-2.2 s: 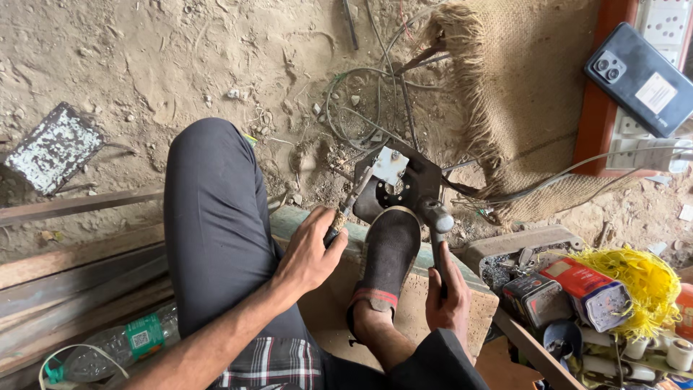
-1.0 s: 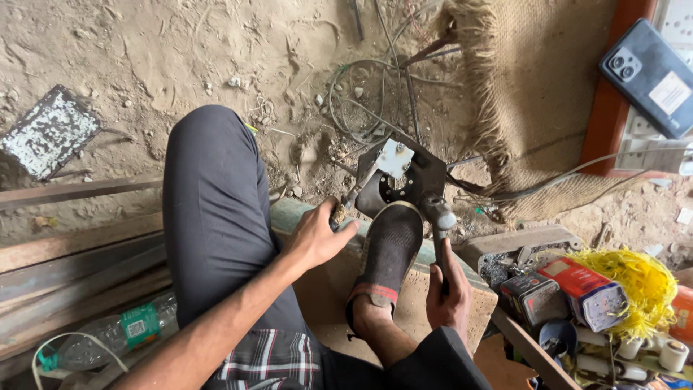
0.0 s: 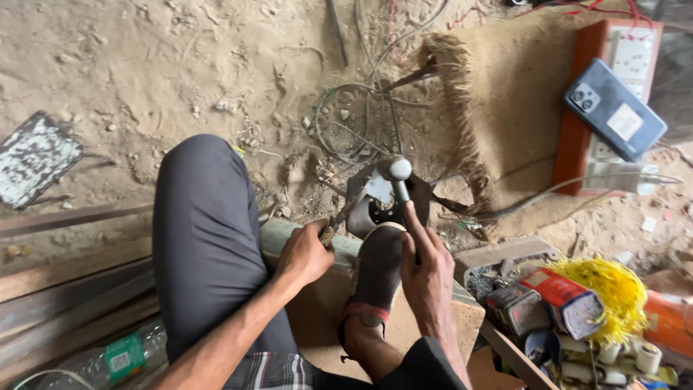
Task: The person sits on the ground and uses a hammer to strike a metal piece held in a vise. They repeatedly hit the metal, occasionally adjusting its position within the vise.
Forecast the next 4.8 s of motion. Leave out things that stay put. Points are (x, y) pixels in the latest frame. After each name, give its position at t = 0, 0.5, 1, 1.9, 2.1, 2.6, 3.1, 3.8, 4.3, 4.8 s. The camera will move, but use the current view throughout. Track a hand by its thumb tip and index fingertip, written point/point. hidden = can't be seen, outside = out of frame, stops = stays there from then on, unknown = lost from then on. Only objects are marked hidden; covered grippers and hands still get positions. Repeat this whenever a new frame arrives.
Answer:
ball-peen hammer: (405, 200) (414, 210) (430, 217) (406, 230) (396, 220) (395, 213) (392, 216) (396, 212) (437, 196) (423, 210)
small square metal plate piece: (379, 186) (378, 183) (383, 186) (372, 175) (371, 178) (374, 183) (371, 187) (374, 187) (382, 186) (382, 184)
left hand: (328, 242)/(329, 232) (330, 241)/(329, 228) (330, 239)/(327, 223) (329, 237)/(327, 232) (329, 244)/(326, 237) (335, 246)/(330, 231) (349, 233)/(329, 219) (343, 244)/(334, 232) (347, 256)/(333, 240) (343, 246)/(327, 228)
right hand: (406, 236)/(412, 202) (412, 245)/(420, 215) (428, 251)/(438, 220) (406, 260)/(413, 230) (397, 252)/(404, 219) (398, 250)/(405, 217) (395, 248)/(400, 218) (398, 249)/(403, 216) (436, 229)/(448, 197) (427, 247)/(434, 216)

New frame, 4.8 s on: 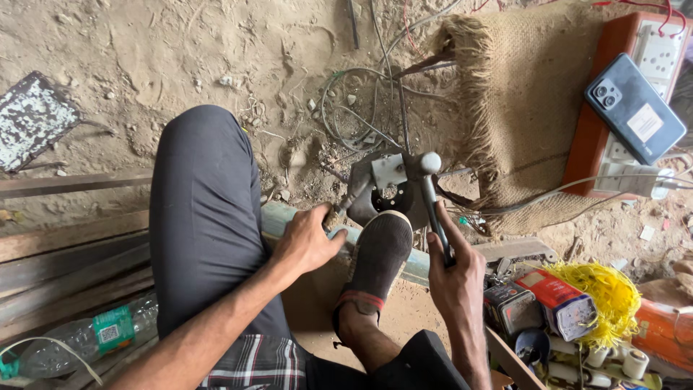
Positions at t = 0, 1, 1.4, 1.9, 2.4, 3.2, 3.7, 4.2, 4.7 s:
ball-peen hammer: (431, 200) (430, 204) (430, 204) (423, 220) (391, 204) (388, 198) (407, 203) (440, 223) (444, 222)
small square metal plate piece: (389, 170) (388, 168) (390, 168) (384, 167) (375, 182) (376, 177) (380, 174) (381, 172) (379, 164)
left hand: (345, 231)/(329, 212) (338, 233)/(330, 220) (348, 228)/(334, 219) (346, 224)/(331, 216) (337, 228)/(321, 223) (334, 228)/(322, 226) (334, 226)/(319, 220) (332, 226)/(320, 218) (331, 222)/(321, 214)
right hand: (432, 239)/(442, 207) (431, 242)/(442, 211) (430, 239)/(442, 206) (422, 252)/(434, 226) (396, 234)/(401, 200) (390, 235)/(396, 200) (404, 240)/(417, 207) (430, 251)/(453, 224) (431, 254)/(455, 225)

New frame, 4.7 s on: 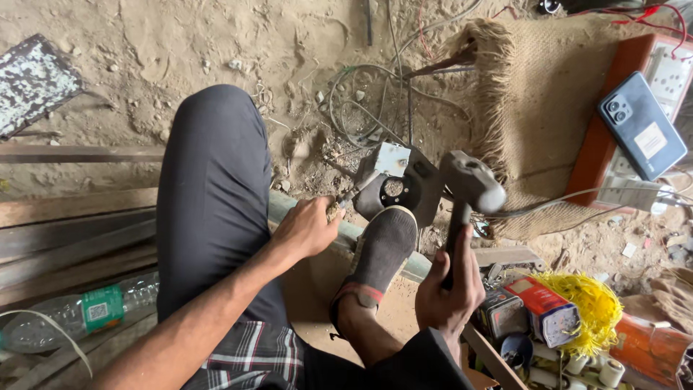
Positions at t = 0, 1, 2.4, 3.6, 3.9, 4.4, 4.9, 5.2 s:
ball-peen hammer: (460, 220) (407, 204) (402, 205) (426, 210) (452, 211) (428, 187) (444, 219) (445, 216)
long-nose pliers: (340, 204) (342, 207) (341, 206) (343, 207) (344, 205) (342, 206) (347, 199) (348, 185)
small square metal plate piece: (392, 159) (398, 159) (397, 163) (399, 166) (402, 167) (400, 170) (400, 147) (392, 124)
left hand: (340, 213)/(329, 204) (341, 217)/(328, 207) (343, 216)/(330, 203) (345, 218)/(336, 212) (345, 215)/(332, 212) (344, 216)/(333, 210) (358, 226)/(344, 225) (363, 216)/(347, 216)
right hand: (445, 251)/(471, 225) (402, 237)/(413, 205) (401, 241)/(412, 209) (421, 243)/(435, 214) (437, 246)/(460, 217) (424, 227)/(438, 194) (433, 253)/(450, 225) (439, 250)/(452, 220)

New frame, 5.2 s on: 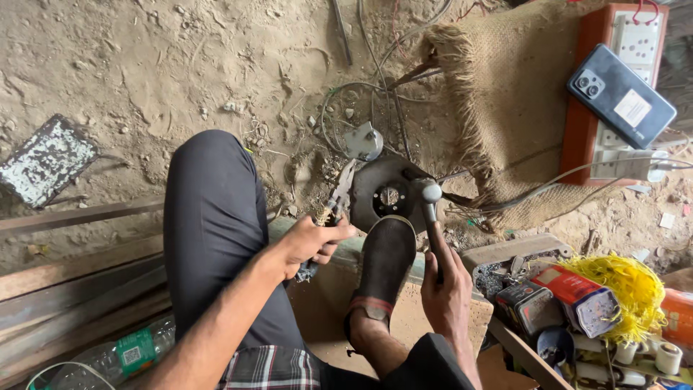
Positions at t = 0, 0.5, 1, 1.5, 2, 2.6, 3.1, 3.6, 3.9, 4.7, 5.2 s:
ball-peen hammer: (431, 219) (413, 229) (413, 231) (417, 229) (414, 228) (423, 228) (417, 219) (441, 203) (438, 208) (434, 205) (451, 214)
long-nose pliers: (332, 206) (328, 155) (323, 152) (324, 152) (327, 155) (327, 153) (328, 153) (330, 156) (330, 158) (329, 152) (329, 151)
small square metal plate piece: (363, 142) (375, 89) (360, 90) (363, 90) (367, 96) (367, 95) (367, 94) (369, 97) (370, 100) (364, 90) (364, 89)
left hand: (352, 232)/(336, 235) (340, 176)/(324, 183) (333, 168)/(320, 172) (334, 167)/(323, 171) (335, 168)/(321, 155) (333, 170)/(323, 161) (331, 172)/(323, 172) (337, 170)/(325, 158) (337, 173)/(327, 166) (336, 168)/(327, 159) (332, 169)/(327, 165)
right hand: (431, 253)/(438, 222) (418, 261)/(421, 232) (413, 256)/(420, 229) (414, 254)/(423, 226) (429, 259)/(434, 226) (455, 261)/(470, 238) (455, 261)/(457, 246) (526, 189)/(533, 174) (567, 209)/(533, 227) (596, 256)/(547, 277) (552, 260)/(524, 289)

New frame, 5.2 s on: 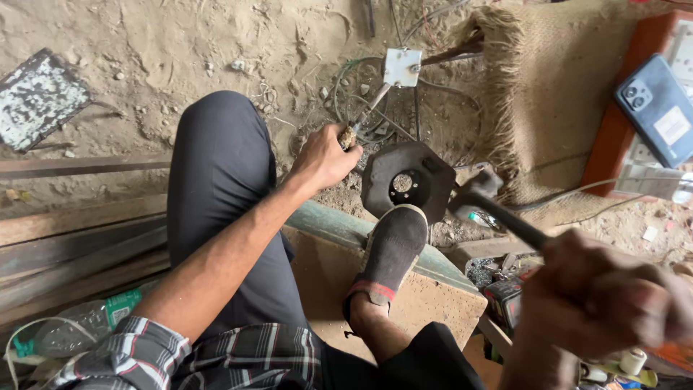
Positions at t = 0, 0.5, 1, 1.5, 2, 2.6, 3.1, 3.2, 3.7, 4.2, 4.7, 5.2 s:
ball-peen hammer: (509, 219) (484, 226) (464, 226) (441, 213) (452, 207) (431, 220) (424, 222) (430, 223) (416, 204) (423, 187) (457, 220) (443, 220)
long-nose pliers: (353, 129) (355, 128) (354, 137) (353, 128) (349, 123) (348, 127) (349, 124) (349, 117) (347, 116) (346, 119) (333, 133) (339, 88)
small square metal plate piece: (402, 67) (406, 68) (407, 78) (405, 67) (401, 59) (398, 63) (396, 56) (389, 44) (383, 42) (381, 49) (359, 86) (352, 43)
left hand: (354, 149)/(348, 144) (358, 148)/(343, 136) (362, 149)/(345, 130) (355, 149)/(349, 144) (350, 147)/(343, 138) (352, 147)/(346, 142) (355, 141)/(346, 137) (351, 138)/(344, 139) (351, 140)/(347, 139) (352, 142)/(343, 147) (336, 146)/(324, 145) (350, 92)/(343, 98)
right hand: (635, 285)/(582, 308) (601, 301)/(565, 322) (561, 308)/(541, 336) (529, 267)/(523, 300) (522, 294)/(524, 319) (510, 322)/(491, 325) (514, 326)/(491, 332) (551, 326)/(501, 327) (544, 263)/(494, 274) (553, 229)/(497, 253) (463, 301)/(455, 303) (455, 264)/(444, 278)

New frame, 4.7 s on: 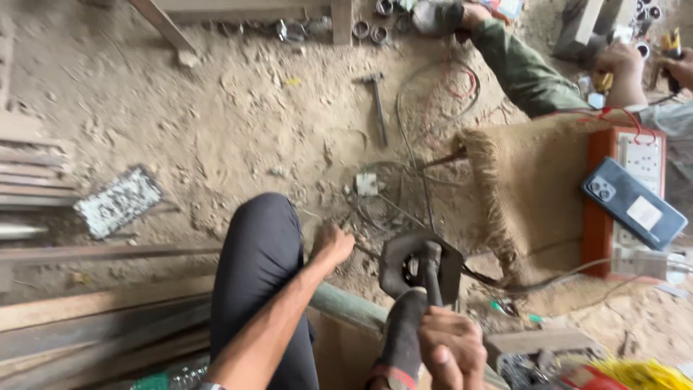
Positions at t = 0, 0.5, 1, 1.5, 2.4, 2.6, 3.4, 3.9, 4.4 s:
ball-peen hammer: (433, 284) (437, 292) (413, 290) (408, 288) (447, 220) (463, 199) (483, 198) (503, 232) (433, 313)
long-nose pliers: (346, 222) (352, 186) (366, 112) (373, 153) (449, 111) (451, 111) (419, 122) (339, 170) (337, 230)
small square metal plate piece: (367, 184) (361, 153) (395, 78) (398, 131) (464, 97) (465, 96) hidden hidden hidden
left hand: (349, 232)/(339, 232) (360, 189)/(355, 193) (374, 116)/(363, 129) (375, 158)/(367, 165) (444, 122)/(439, 124) (451, 120)/(447, 119) (430, 118)/(427, 118) (352, 174)/(357, 169) (353, 237)/(356, 231)
right hand: (439, 348)/(441, 360) (449, 331)/(445, 349) (406, 310)/(407, 335) (418, 283)/(418, 311) (536, 226)/(521, 256) (567, 209)/(547, 240) (576, 194)/(551, 227) (592, 269)/(548, 292) (470, 336)/(461, 357)

